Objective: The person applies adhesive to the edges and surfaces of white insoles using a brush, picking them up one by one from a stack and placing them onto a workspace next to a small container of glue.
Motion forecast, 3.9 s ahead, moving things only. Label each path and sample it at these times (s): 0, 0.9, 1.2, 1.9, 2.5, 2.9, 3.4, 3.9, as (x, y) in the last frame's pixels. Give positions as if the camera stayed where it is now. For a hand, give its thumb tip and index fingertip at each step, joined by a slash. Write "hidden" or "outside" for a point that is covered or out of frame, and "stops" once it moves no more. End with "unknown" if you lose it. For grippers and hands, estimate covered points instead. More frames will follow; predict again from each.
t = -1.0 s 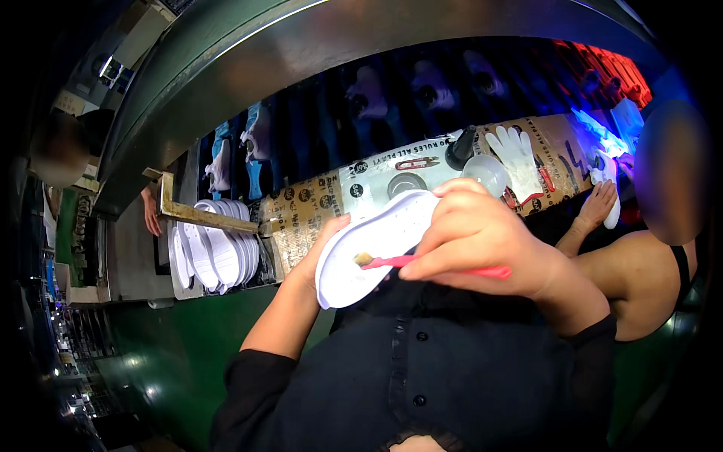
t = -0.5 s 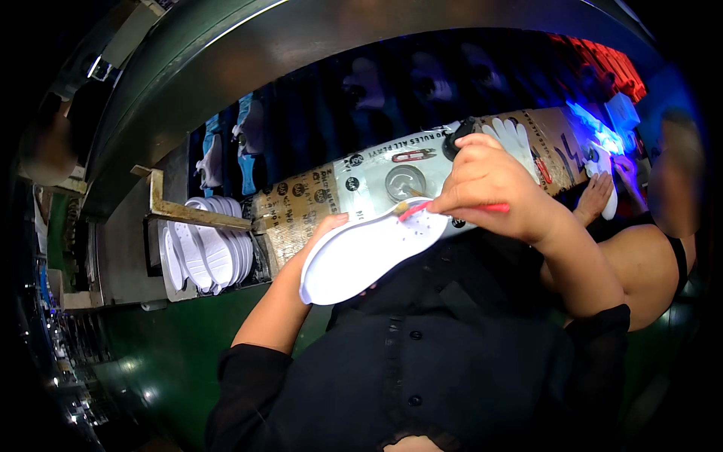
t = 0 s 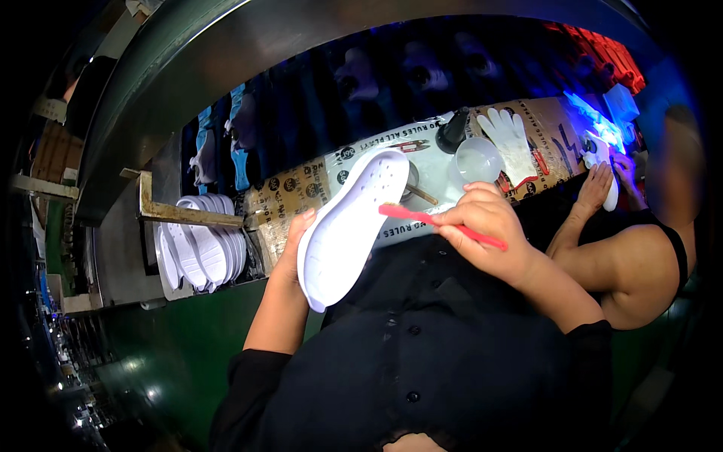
white shoe sole: (350, 228) (625, 45) hidden hidden hidden hidden hidden hidden
red-handled brush: (443, 224) (596, 222) (582, 218) (528, 182) (493, 178) stops
stack of white shoe soles: (217, 241) (217, 241) (217, 241) (217, 241) (188, 249) (191, 279) (249, 253) (259, 235)
wooden-handled brush: (421, 194) (421, 194) (421, 194) (421, 194) (421, 194) (421, 194) (421, 194) (409, 180)
left hand: (311, 209)/(355, 214) outside/(571, 2) (612, 29)/(609, 54) (217, 279)/(230, 279) (233, 257)/(236, 257) (247, 296)/(242, 290) (286, 289)/(280, 278) (260, 254)/(247, 247)
right hand: (445, 233)/(446, 226) (572, 221)/(565, 212) (567, 219)/(560, 213) (532, 183)/(522, 188) (521, 170)/(517, 164) (570, 171)/(559, 162) (459, 244)/(462, 202) (406, 182)/(403, 169)

